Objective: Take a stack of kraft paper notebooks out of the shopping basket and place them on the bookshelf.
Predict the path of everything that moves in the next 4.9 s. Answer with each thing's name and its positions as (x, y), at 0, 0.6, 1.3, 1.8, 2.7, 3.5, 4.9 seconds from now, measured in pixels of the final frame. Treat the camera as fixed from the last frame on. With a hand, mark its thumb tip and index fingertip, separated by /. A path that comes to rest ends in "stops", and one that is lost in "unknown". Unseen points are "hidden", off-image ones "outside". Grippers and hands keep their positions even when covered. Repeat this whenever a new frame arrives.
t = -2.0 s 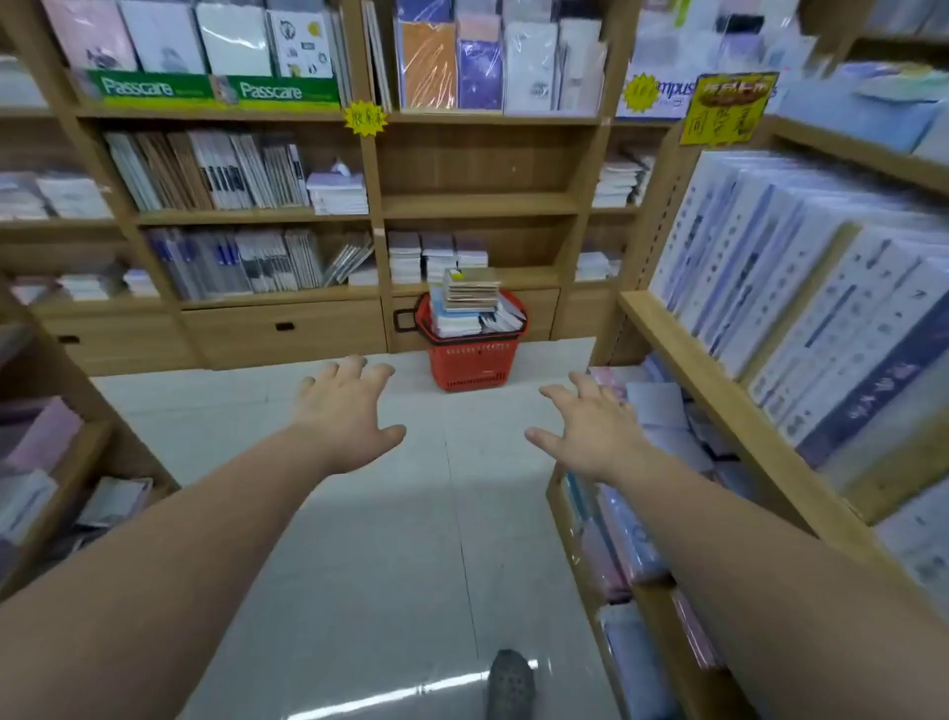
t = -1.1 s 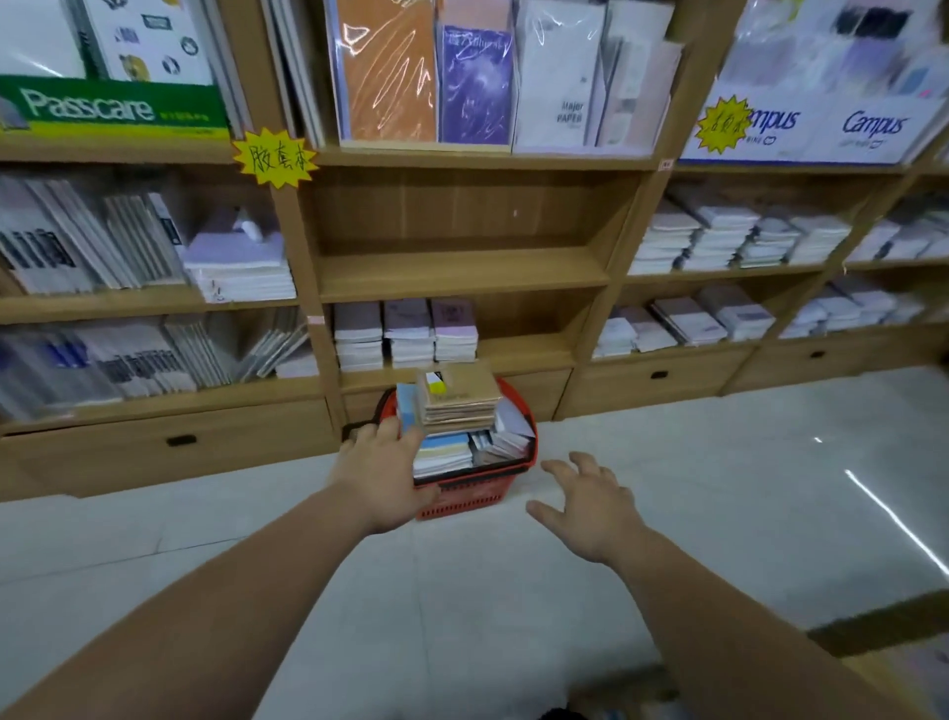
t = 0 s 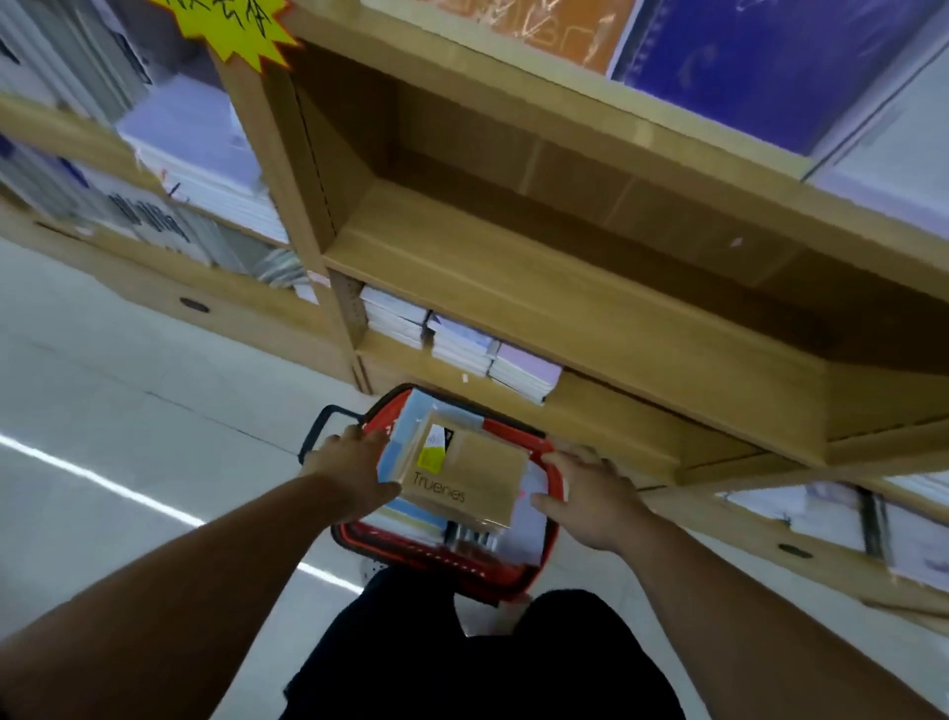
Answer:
plastic-wrapped kraft notebook stack with yellow label: (464, 472) (464, 472) (462, 472) (463, 473) (475, 478) (491, 496) (616, 436)
left hand: (404, 488)/(386, 439) (480, 535)/(425, 521) (468, 490)/(421, 493) (466, 493)/(426, 488) (485, 494)/(443, 481) (493, 520)/(451, 495) (603, 445)/(608, 401)
right hand: (531, 491)/(543, 449) (517, 455)/(504, 432) (479, 471)/(451, 420) (476, 469)/(456, 422) (488, 475)/(470, 425) (505, 484)/(487, 444) (633, 439)/(656, 413)

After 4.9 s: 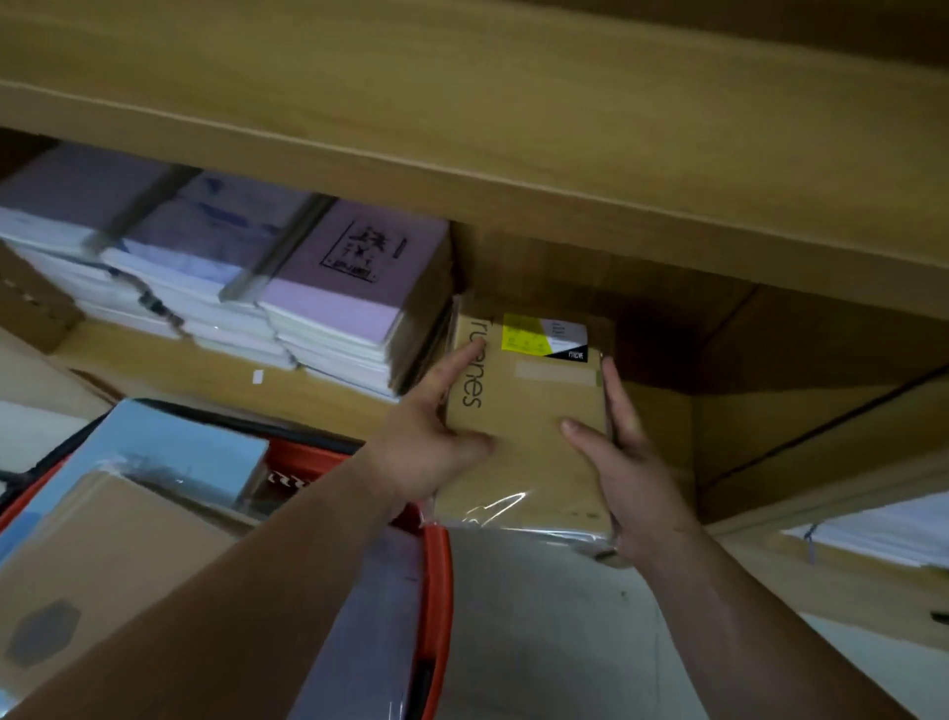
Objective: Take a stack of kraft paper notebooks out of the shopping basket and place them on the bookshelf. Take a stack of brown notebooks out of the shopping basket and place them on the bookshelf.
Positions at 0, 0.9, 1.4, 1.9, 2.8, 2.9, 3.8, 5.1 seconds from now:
plastic-wrapped kraft notebook stack with yellow label: (522, 423) (509, 387) (497, 372) (491, 352) (471, 411) stops
brown notebook stack with hexagon emblem: (104, 579) (104, 579) (104, 579) (104, 579) (104, 579) (104, 579) (210, 523) (500, 322)
left hand: (488, 448)/(482, 343) (489, 478)/(496, 371) (474, 455)/(475, 357) (456, 425)/(490, 348) (95, 566)/(48, 508) outside (156, 600)/(59, 549) (457, 403)/(455, 336)
right hand: (561, 424)/(602, 357) (526, 423)/(569, 361) (505, 446)/(552, 346) (485, 441)/(540, 343) (218, 555)/(201, 496) (154, 612)/(142, 525) (180, 531)/(168, 456) (540, 313)/(559, 277)

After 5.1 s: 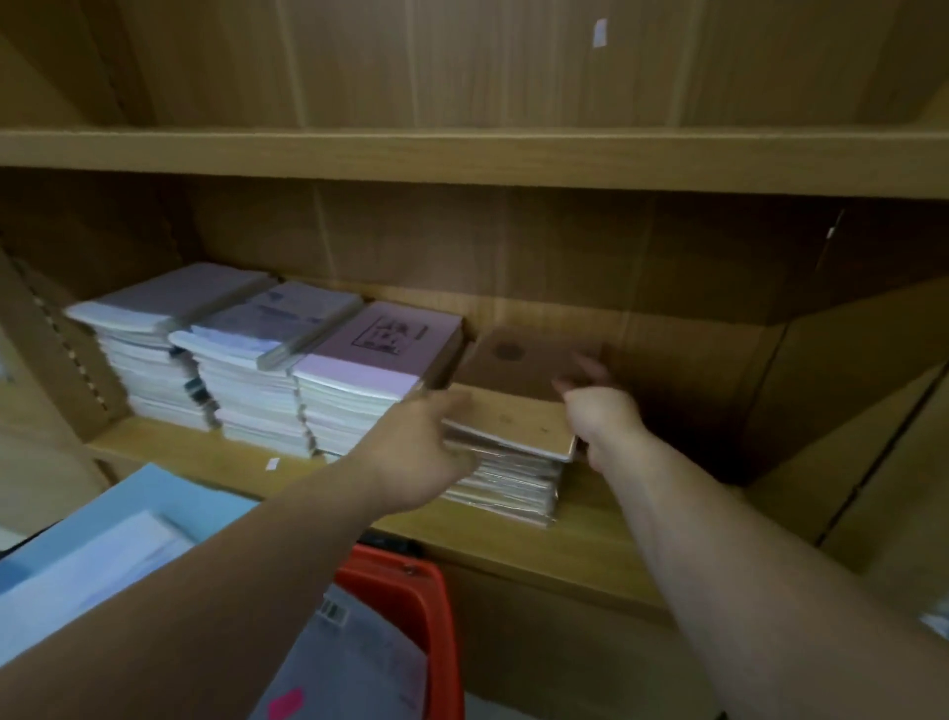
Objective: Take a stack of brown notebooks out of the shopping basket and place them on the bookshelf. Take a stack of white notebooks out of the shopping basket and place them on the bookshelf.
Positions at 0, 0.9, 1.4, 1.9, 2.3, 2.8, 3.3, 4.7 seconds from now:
brown notebook stack with hexagon emblem: (517, 389) (506, 373) (497, 377) stops
white notebook stack with pink sticker: (353, 665) (353, 665) (353, 665) (353, 665) (353, 665) (353, 665) outside outside
left hand: (472, 453)/(471, 390) (498, 460)/(514, 391) (459, 500)/(433, 432) (462, 501)/(424, 427) (453, 508)/(435, 426) (332, 522)/(347, 459) outside/(266, 630) outside/(293, 718)
right hand: (555, 372)/(571, 343) (521, 438)/(539, 409) (531, 483)/(572, 436) (505, 515)/(545, 446) (520, 509)/(548, 433) (475, 485)/(530, 409) outside/(312, 552) outside/(313, 546)

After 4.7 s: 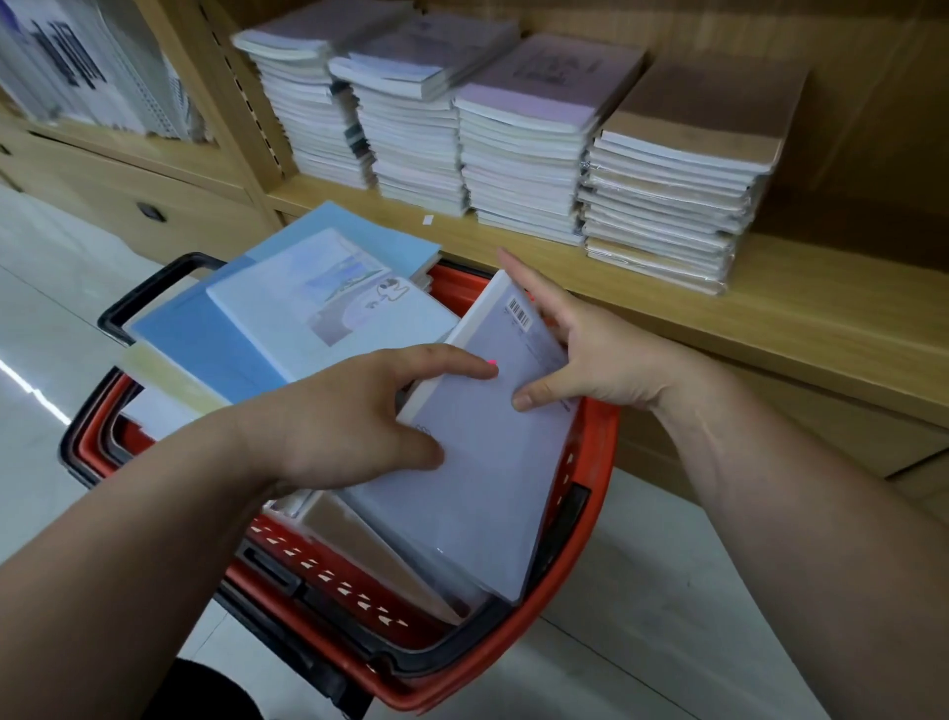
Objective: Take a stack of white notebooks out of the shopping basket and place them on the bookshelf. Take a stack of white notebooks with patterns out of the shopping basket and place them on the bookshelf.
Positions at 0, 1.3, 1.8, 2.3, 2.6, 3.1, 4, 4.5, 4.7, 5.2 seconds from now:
white notebook stack with pink sticker: (477, 438) (831, 242) (821, 293) (843, 261) (849, 247) (841, 232) stops
white notebooks with watercolor pattern: (329, 307) hidden hidden hidden hidden hidden (356, 328) (476, 409) (494, 429) (488, 420)
left hand: (448, 444)/(501, 363) (817, 228)/(901, 103) (800, 394)/(825, 282) (780, 324)/(799, 236) (781, 296)/(798, 220) (769, 274)/(797, 203) (328, 350)/(284, 285) (410, 397)/(425, 299) (431, 424)/(455, 338) (453, 422)/(461, 328)
right hand: (514, 409)/(497, 256) outside (919, 253)/outside (813, 388)/(906, 258) (843, 336)/(901, 248) (805, 292)/(906, 189) (382, 300)/(371, 253) (475, 411)/(514, 343) (484, 393)/(535, 352) (467, 403)/(512, 347)

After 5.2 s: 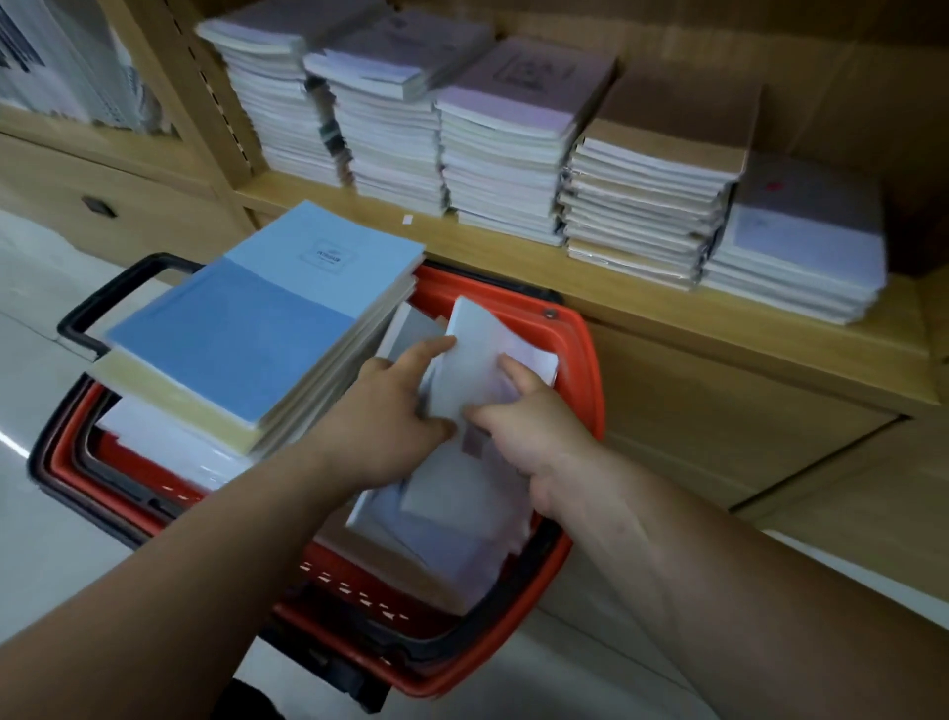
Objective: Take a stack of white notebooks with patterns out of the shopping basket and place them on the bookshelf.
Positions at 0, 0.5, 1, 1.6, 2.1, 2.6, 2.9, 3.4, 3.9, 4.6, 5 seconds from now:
white notebooks with watercolor pattern: (477, 416) (480, 416) (438, 298) (827, 210) (818, 204) (833, 197) (823, 182) (814, 179) (807, 175) (816, 178) (816, 178)
gray notebook with small drawing: (408, 334) (408, 334) (408, 334) (408, 334) (408, 334) (408, 334) (408, 334) (408, 334) (408, 334) (408, 334) (469, 459)
left hand: (450, 421)/(454, 329) (467, 439)/(458, 322) (396, 315)/(352, 179) (828, 189)/(812, 65) (800, 315)/(823, 183) (756, 257)/(785, 186) (747, 268)/(770, 209) (782, 260)/(792, 216) (764, 280)/(816, 198) (626, 283)/(633, 248) (454, 453)/(445, 402)
right hand: (462, 402)/(501, 345) (455, 404)/(503, 346) (457, 302)/(510, 227) (926, 188)/outside (885, 179)/(919, 170) (807, 290)/(891, 201) (842, 262)/(879, 195) (935, 183)/(945, 190) (809, 286)/(916, 189) (750, 226)/(782, 154) (487, 405)/(453, 346)

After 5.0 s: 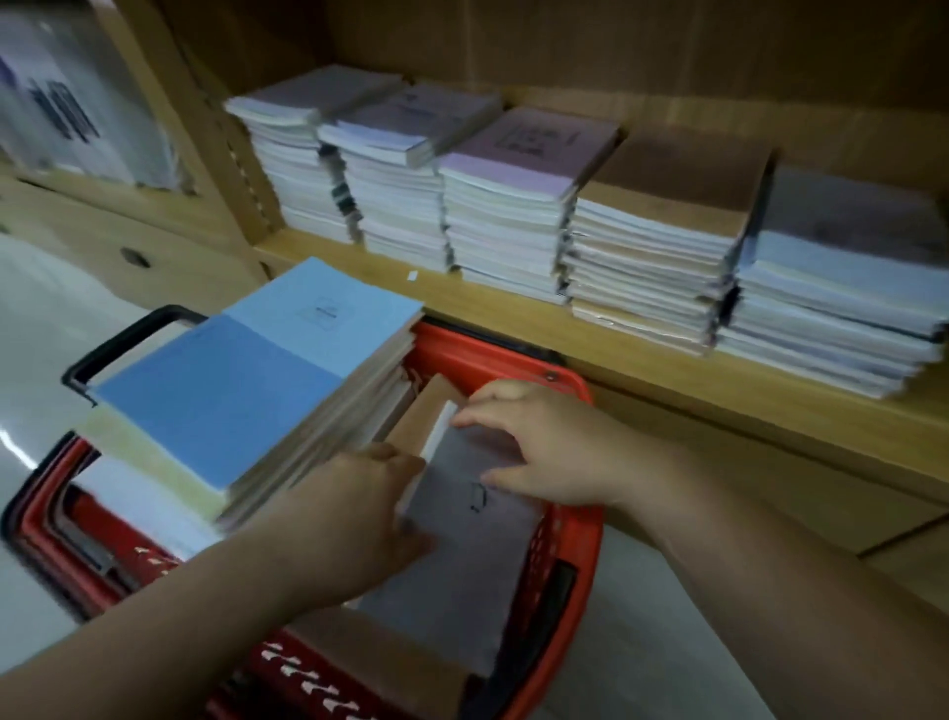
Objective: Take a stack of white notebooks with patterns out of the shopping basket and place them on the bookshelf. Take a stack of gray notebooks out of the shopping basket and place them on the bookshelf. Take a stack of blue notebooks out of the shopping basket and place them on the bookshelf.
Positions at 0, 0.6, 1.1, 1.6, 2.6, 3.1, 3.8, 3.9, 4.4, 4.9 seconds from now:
gray notebook with small drawing: (457, 534) (455, 548) (470, 543) (494, 307) (872, 234) (818, 226) (801, 229) (801, 229) (801, 229) hidden
two-tone blue notebook stack: (259, 371) (259, 371) (259, 371) (259, 371) (259, 371) (259, 371) (259, 371) (259, 371) (284, 383) (304, 399)
left hand: (438, 530)/(433, 470) (432, 569)/(426, 468) (427, 527)/(462, 435) (412, 297)/(464, 236) (865, 292)/(808, 262) (803, 254)/(772, 233) (790, 299)/(820, 202) (744, 302)/(757, 213) (282, 339)/(271, 282) (233, 366)/(248, 295)
right hand: (478, 476)/(444, 409) (463, 508)/(438, 429) (469, 469)/(475, 423) (551, 285)/(599, 148) (946, 237)/outside (854, 288)/(924, 223) (907, 252)/outside (909, 210)/outside (351, 374)/(365, 329) (248, 382)/(363, 305)

